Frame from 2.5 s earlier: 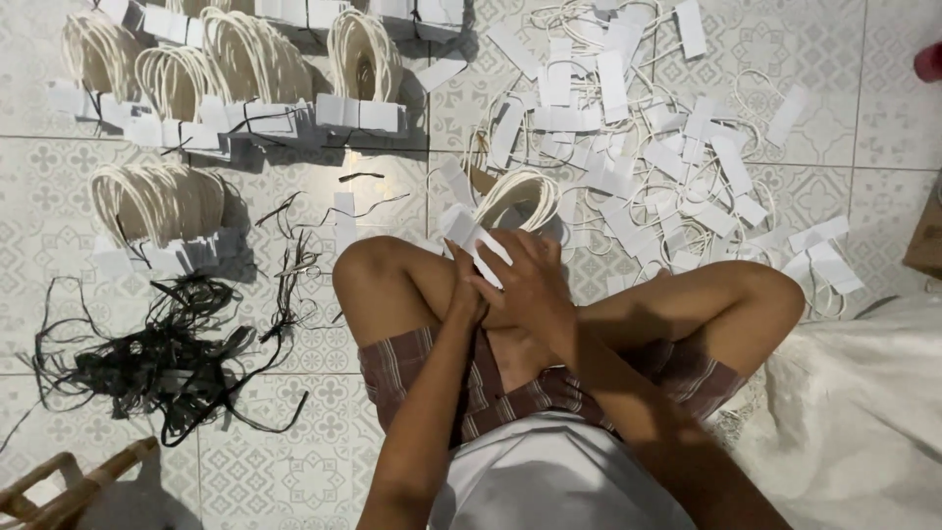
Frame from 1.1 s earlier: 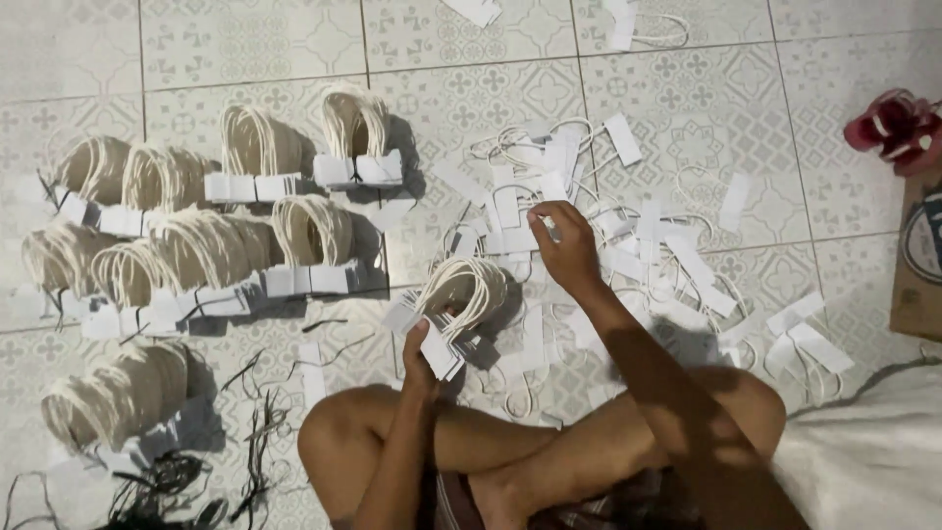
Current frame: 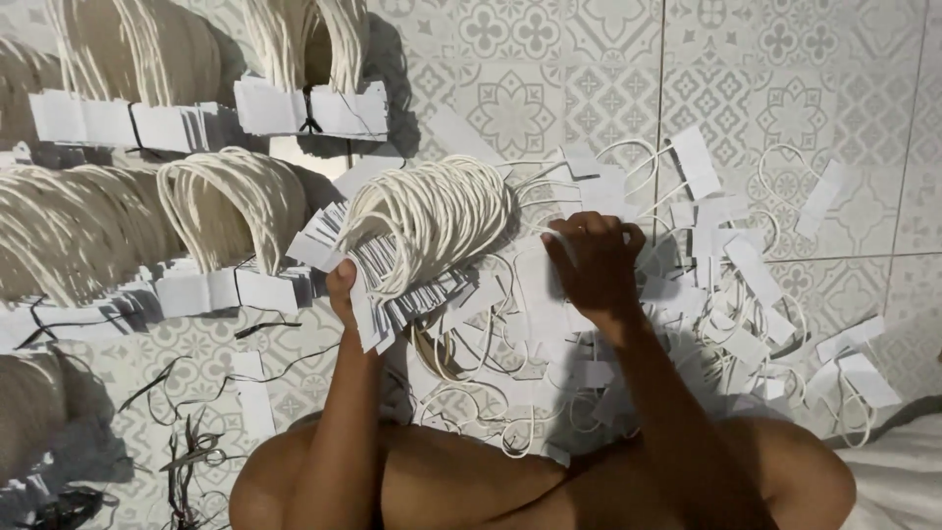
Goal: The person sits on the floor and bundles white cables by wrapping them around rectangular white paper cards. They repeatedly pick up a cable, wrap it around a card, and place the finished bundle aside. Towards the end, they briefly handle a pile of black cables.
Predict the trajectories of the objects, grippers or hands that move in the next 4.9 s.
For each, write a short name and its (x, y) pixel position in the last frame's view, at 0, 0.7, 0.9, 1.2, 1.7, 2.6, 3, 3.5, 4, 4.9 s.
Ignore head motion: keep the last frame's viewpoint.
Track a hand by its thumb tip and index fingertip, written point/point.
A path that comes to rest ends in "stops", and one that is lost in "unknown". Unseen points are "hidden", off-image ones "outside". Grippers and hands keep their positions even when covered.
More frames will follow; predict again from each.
stack of white cord handles with paper cards: (405, 243) (394, 248) (398, 248) (397, 251) (379, 246) (429, 370) (423, 382) (493, 415) (492, 463) (456, 359)
single white cord handle with card: hidden hidden hidden hidden hidden (538, 294) (575, 355) outside (472, 527) (418, 455)
loose pile of white cord handles: (648, 294) (641, 328) (642, 335) (639, 337) (693, 301) stops
left hand: (324, 285)/(365, 258) (343, 269)/(365, 256) (333, 275)/(366, 245) (339, 271)/(382, 238) (315, 281)/(345, 238) (372, 400)/(410, 361) (398, 427)/(352, 352) (450, 466)/(384, 371) (451, 466)/(383, 380) (403, 359)/(401, 310)
right hand: (542, 240)/(552, 228) (540, 249)/(546, 245) (639, 264)/(627, 248) (644, 238)/(621, 255) (557, 312)/(576, 274) (544, 319)/(545, 280) (560, 377)/(592, 344) outside outside/(458, 522) (399, 465)/(405, 454)

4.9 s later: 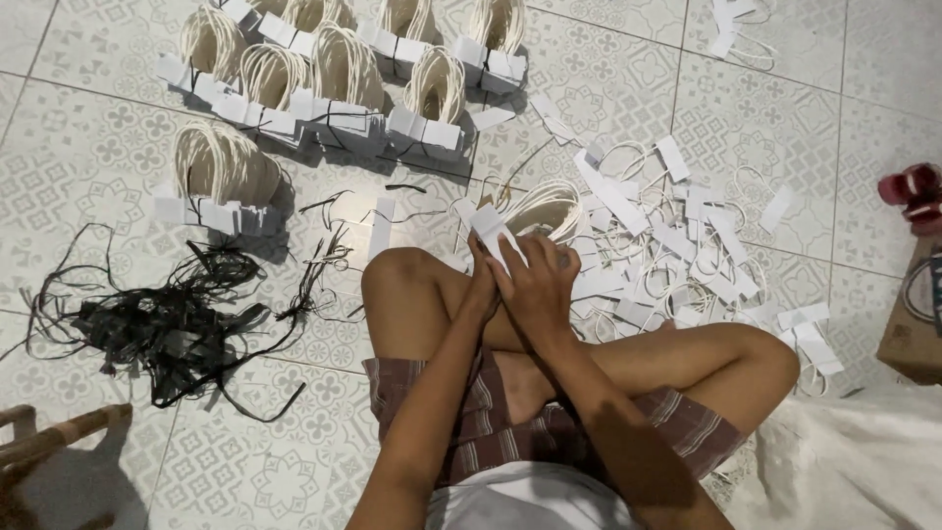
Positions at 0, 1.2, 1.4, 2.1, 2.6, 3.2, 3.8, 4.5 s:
stack of white cord handles with paper cards: (524, 218) (523, 225) (522, 225) (512, 230) (524, 235) (517, 238) (479, 227) (487, 221)
left hand: (483, 236)/(478, 226) (506, 238)/(475, 234) (489, 239)/(491, 243) (486, 235)/(496, 235) (501, 255)/(521, 244) (487, 252)/(509, 246) (456, 230)/(470, 233) (456, 224)/(478, 225)
right hand: (489, 256)/(499, 237) (505, 298)/(500, 259) (500, 296)/(499, 255) (508, 278)/(561, 248) (503, 288)/(530, 260) (640, 264)/(609, 251) (593, 250)/(596, 248) (584, 262)/(591, 250)

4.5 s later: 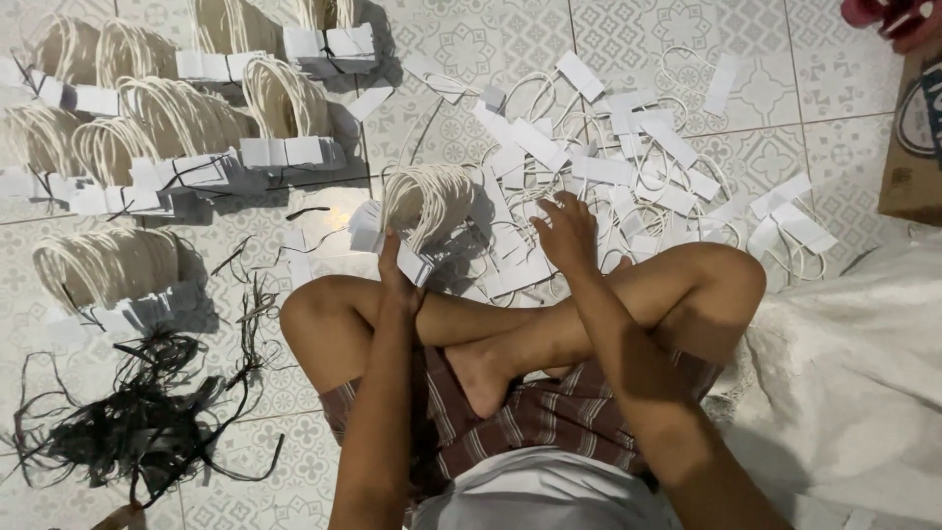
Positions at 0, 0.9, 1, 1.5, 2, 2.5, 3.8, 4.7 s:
stack of white cord handles with paper cards: (415, 215) (413, 222) (414, 222) (415, 222) (403, 218) (405, 225) (344, 219) (350, 221)
left hand: (381, 230)/(410, 221) (376, 233)/(409, 221) (375, 233)/(409, 222) (374, 237)/(408, 225) (364, 242)/(395, 225) (368, 243)/(395, 229) (318, 250)/(342, 230) (325, 259)/(348, 234)
right hand: (534, 221)/(540, 205) (560, 206)/(563, 193) (564, 203)/(567, 186) (571, 188)/(576, 175) (589, 190)/(593, 187) (635, 194)/(632, 192) (446, 156)/(414, 130) (408, 204)/(412, 210)

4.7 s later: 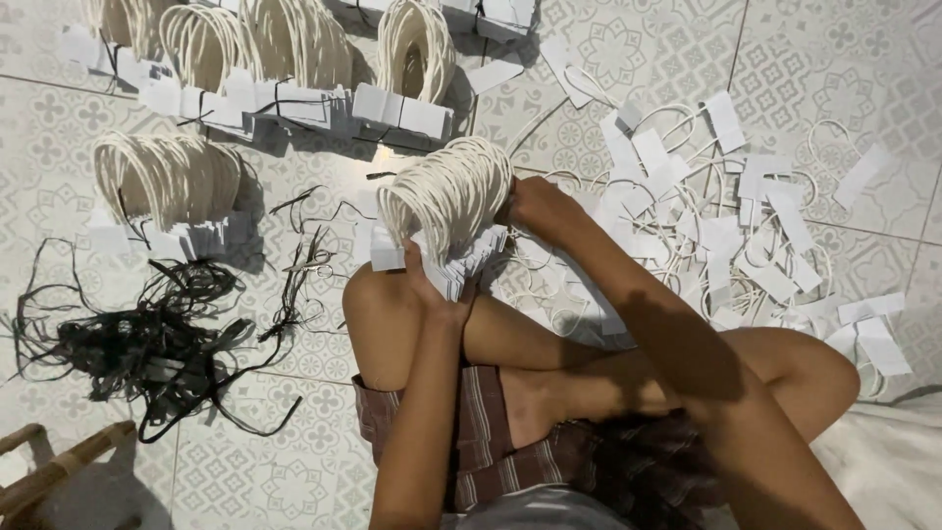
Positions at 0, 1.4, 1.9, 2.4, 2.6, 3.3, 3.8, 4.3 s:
stack of white cord handles with paper cards: (439, 211) (505, 260) (531, 310) (432, 308) (411, 296) (367, 254) (363, 249) (359, 246)
cord handle with brown card: hidden hidden hidden (537, 176) (519, 162) stops
loose pile of white cord handles: (684, 221) (663, 198) (679, 195) (657, 170) stops
left hand: (403, 244)/(431, 223) (462, 270)/(498, 272) (506, 340)/(520, 289) (400, 331)/(415, 299) (380, 304)/(404, 286) (330, 268)/(359, 257) (333, 256)/(363, 251) (326, 258)/(356, 250)
right hand: (510, 214)/(512, 221) (773, 275)/(766, 255) (841, 302)/(839, 294) (719, 201)/(696, 211) (682, 189)/(656, 202) (537, 228)/(536, 210) (469, 261)/(475, 217) (500, 261)/(474, 217)

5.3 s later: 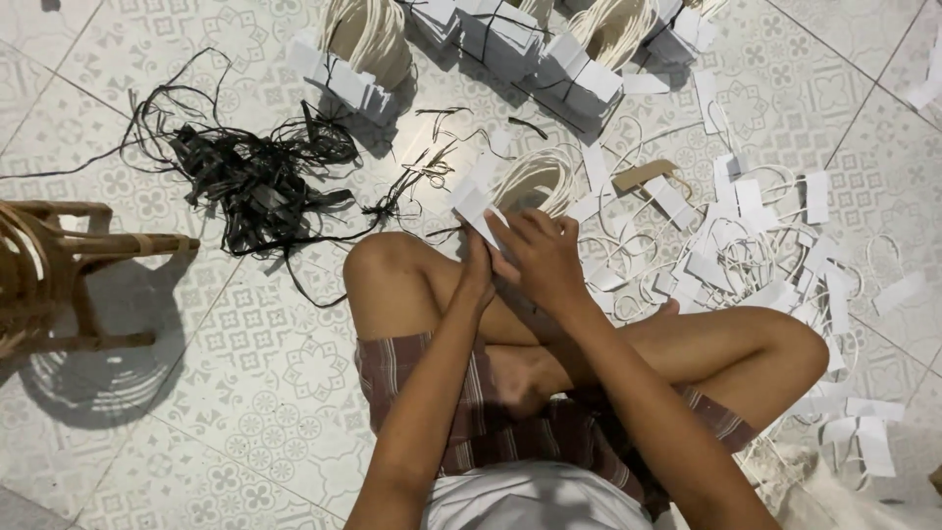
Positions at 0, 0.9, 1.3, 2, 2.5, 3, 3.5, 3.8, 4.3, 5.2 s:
stack of white cord handles with paper cards: (512, 191) (438, 156) (453, 159) (520, 212) (533, 219) (557, 229) (569, 226) (581, 221) (561, 217) (560, 226)
cord handle with brown card: (643, 175) (643, 175) (700, 186) (756, 188) stops
loose pile of white cord handles: (721, 247) (728, 273) (752, 278) (805, 281) stops
left hand: (455, 203)/(478, 213) (409, 152)/(423, 155) (424, 155)/(440, 162) (510, 216)/(480, 198) (520, 238)/(513, 223) (549, 236)/(506, 190) (536, 235)/(508, 200) (553, 235)/(516, 204) (554, 228)/(520, 212) (554, 245)/(531, 198)
right hand: (494, 246)/(485, 214) (542, 264)/(553, 223) (612, 269)/(626, 231) (638, 253)/(651, 224) (534, 258)/(569, 227) (568, 260)/(648, 240) (518, 234)/(524, 192) (518, 234)/(513, 208) (550, 261)/(599, 227) (592, 224)/(577, 251)

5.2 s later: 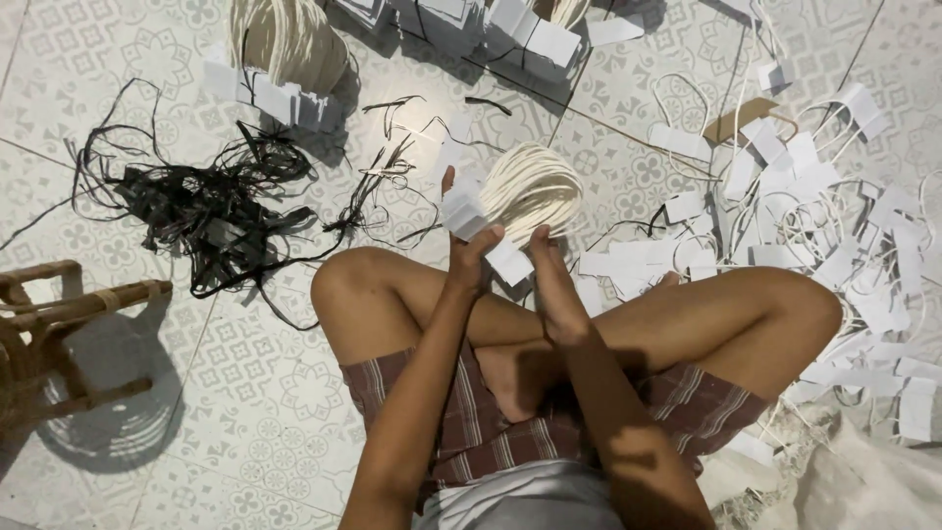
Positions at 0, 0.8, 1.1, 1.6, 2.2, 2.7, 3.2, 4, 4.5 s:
stack of white cord handles with paper cards: (512, 203) (550, 218) (549, 221) (558, 224) (563, 226) (559, 222) (562, 221) (546, 221) (546, 221)
small bunch of black ties: (380, 165) (380, 165) (380, 165) (380, 165) (380, 165) (380, 165) (380, 165) (375, 141) (435, 120)
left hand: (507, 226)/(478, 174) (536, 224)/(492, 190) (538, 230)/(502, 197) (554, 223)/(517, 195) (555, 224)/(505, 180) (553, 217)/(500, 179) (521, 202)/(482, 180) (369, 142)/(367, 130) (423, 140)/(410, 87)
right hand: (539, 200)/(539, 224) (506, 234)/(531, 242) (516, 255)/(553, 231) (510, 244)/(564, 230) (549, 253)/(624, 243) (586, 241)/(642, 238) (643, 226)/(675, 220) (477, 103)/(473, 88) (470, 111)/(459, 106)

